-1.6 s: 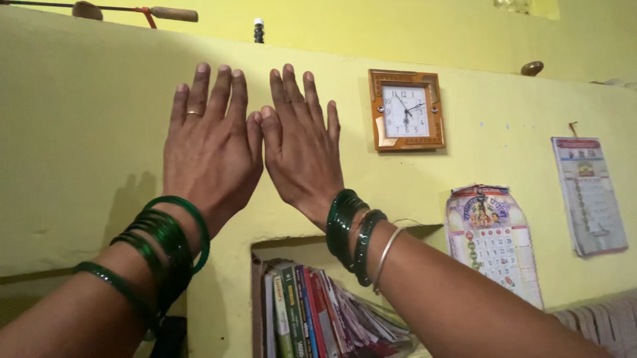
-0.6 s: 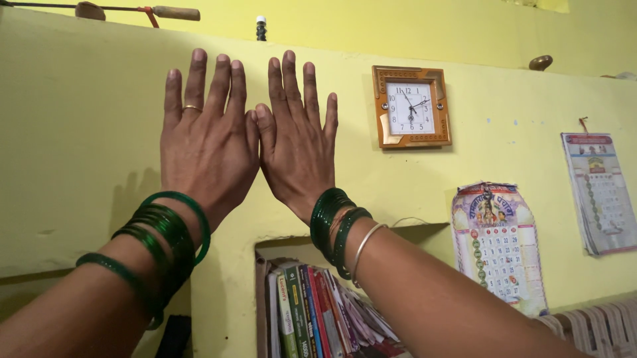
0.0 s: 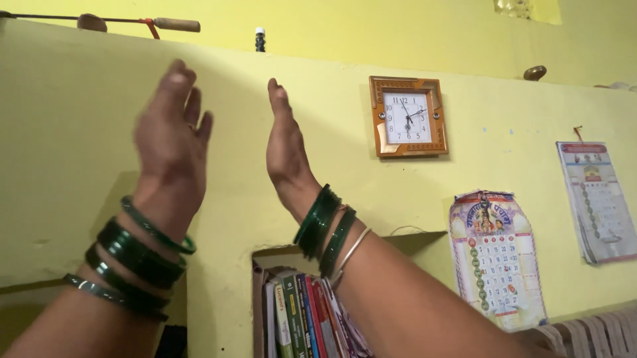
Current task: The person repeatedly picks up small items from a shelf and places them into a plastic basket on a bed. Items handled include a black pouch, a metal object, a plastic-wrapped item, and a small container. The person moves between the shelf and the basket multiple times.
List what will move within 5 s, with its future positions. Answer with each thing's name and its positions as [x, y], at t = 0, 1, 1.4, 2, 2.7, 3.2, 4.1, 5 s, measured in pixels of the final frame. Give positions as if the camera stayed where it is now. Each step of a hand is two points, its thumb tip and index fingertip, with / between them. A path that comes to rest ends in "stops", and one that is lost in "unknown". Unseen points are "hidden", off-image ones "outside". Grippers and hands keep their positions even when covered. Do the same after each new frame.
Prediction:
left hand: [179, 81]/[180, 65] [208, 86]/[200, 56] [238, 138]/[216, 92] [200, 156]/[183, 110] [96, 248]/[85, 201] [67, 335]/[69, 295] outside outside
right hand: [280, 89]/[274, 78] [258, 55]/[251, 37] [242, 128]/[248, 94] [198, 150]/[200, 115] [98, 231]/[105, 198] [69, 320]/[83, 292] outside outside

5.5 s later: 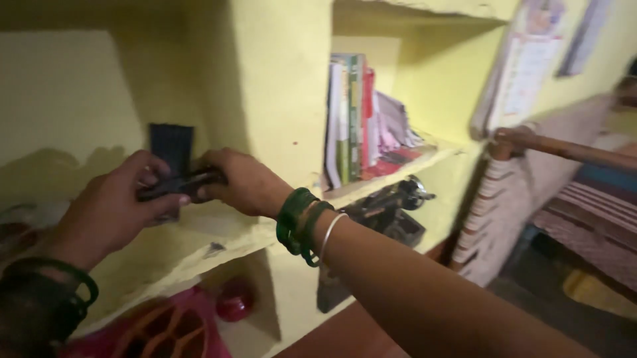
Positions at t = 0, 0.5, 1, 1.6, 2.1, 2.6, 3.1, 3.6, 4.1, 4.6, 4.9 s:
black sunglasses: [181, 184] [331, 157] [560, 162] outside outside outside outside outside outside outside outside
left hand: [185, 201]/[166, 177] [322, 172]/[320, 141] [546, 176]/[522, 143] outside outside outside outside outside outside outside outside
right hand: [202, 194]/[196, 170] [351, 168]/[350, 140] [576, 171]/[575, 135] outside outside outside outside outside outside outside outside

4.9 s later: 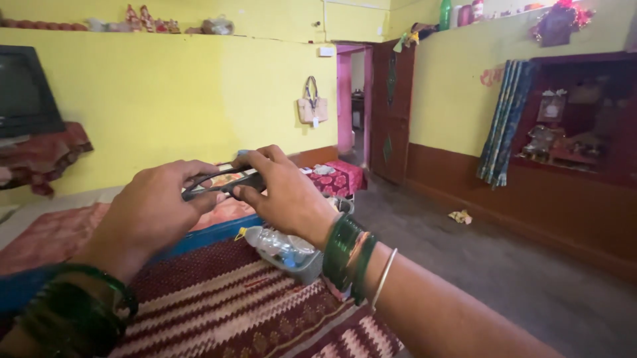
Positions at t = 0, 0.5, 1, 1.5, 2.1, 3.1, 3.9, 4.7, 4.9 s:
black sunglasses: [224, 182] [292, 151] [302, 164] [301, 192] [296, 216] [286, 216] [266, 228] [273, 234] [273, 234]
left hand: [222, 197]/[215, 171] [292, 158]/[283, 147] [304, 170]/[294, 163] [299, 196]/[297, 190] [292, 221]/[285, 219] [286, 219]/[280, 220] [262, 226]/[260, 221] [273, 238]/[271, 234] [275, 237]/[272, 235]
right hand: [237, 191]/[238, 161] [301, 155]/[297, 138] [310, 169]/[306, 157] [307, 195]/[304, 188] [306, 217]/[306, 206] [300, 225]/[295, 219] [296, 223]/[292, 220] [288, 225]/[286, 223] [288, 223]/[287, 220]

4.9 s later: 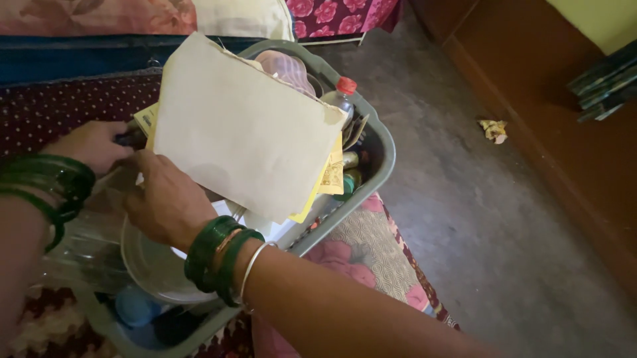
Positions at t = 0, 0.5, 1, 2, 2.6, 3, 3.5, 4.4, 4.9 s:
left hand: [132, 153]/[132, 137] [139, 138]/[131, 116] [122, 155]/[109, 118] unknown

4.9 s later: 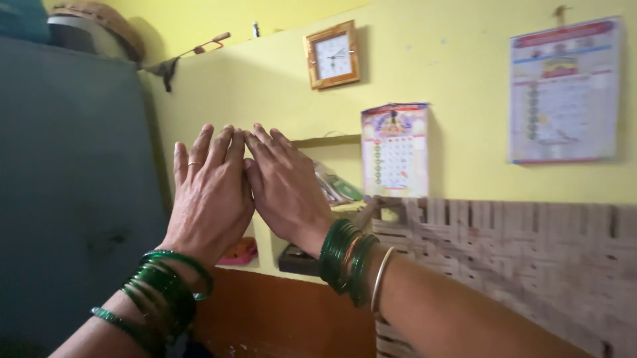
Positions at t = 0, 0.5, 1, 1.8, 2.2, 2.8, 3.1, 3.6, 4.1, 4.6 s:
left hand: [246, 167]/[237, 132] [202, 169]/[194, 137] [158, 153]/[152, 128] [173, 152]/[168, 139] [175, 166]/[173, 155] [188, 183]/[189, 173] [205, 194]/[207, 186] [232, 201]/[233, 193] [245, 200]/[247, 198] [248, 205]/[253, 202]
right hand: [249, 163]/[250, 132] [206, 160]/[206, 139] [159, 145]/[162, 129] [173, 150]/[174, 139] [176, 165]/[177, 155] [188, 180]/[191, 173] [204, 191]/[207, 185] [231, 195]/[234, 190] [244, 202]/[250, 195] [246, 207]/[251, 202]

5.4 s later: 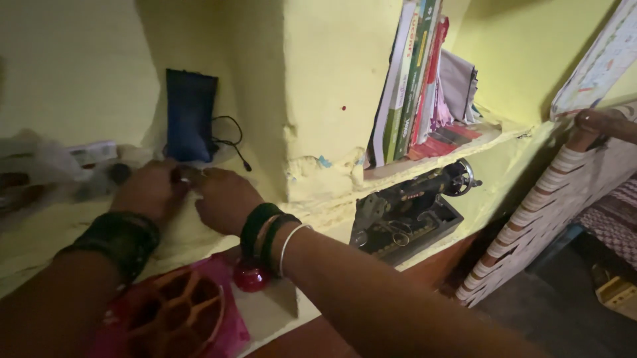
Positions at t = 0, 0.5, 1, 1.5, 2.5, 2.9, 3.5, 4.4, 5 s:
small shiny metal ring-shaped object: [185, 177] [185, 149] [209, 95] [319, 106] outside outside outside hidden outside
left hand: [189, 182]/[181, 179] [192, 153]/[186, 141] [208, 113]/[196, 96] [321, 108]/[307, 76] outside outside outside unknown
right hand: [202, 201]/[184, 174] [193, 141]/[193, 136] [210, 103]/[221, 74] [307, 106]/[336, 83] outside outside outside unknown

